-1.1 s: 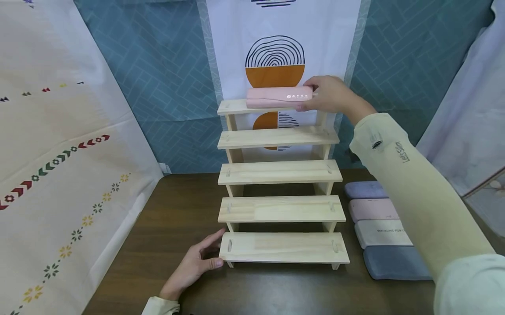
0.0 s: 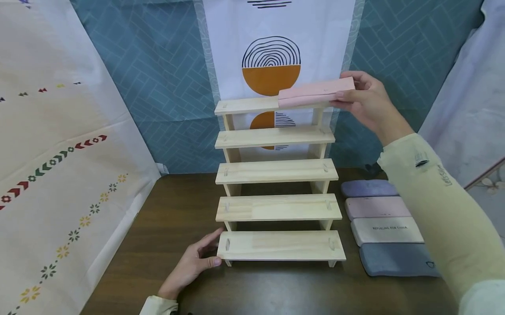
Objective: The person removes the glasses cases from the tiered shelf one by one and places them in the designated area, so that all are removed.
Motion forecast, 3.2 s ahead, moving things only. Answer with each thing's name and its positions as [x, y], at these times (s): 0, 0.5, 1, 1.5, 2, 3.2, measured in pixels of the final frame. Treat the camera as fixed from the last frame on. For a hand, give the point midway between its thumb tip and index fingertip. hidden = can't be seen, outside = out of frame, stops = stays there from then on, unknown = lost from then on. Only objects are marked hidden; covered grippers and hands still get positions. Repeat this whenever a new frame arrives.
pink glasses case with curved flap: [316, 93] [342, 90] [354, 95] [370, 98] [372, 126] [365, 167]
right hand: [335, 82] [366, 83] [377, 89] [392, 98] [392, 122] [376, 159]

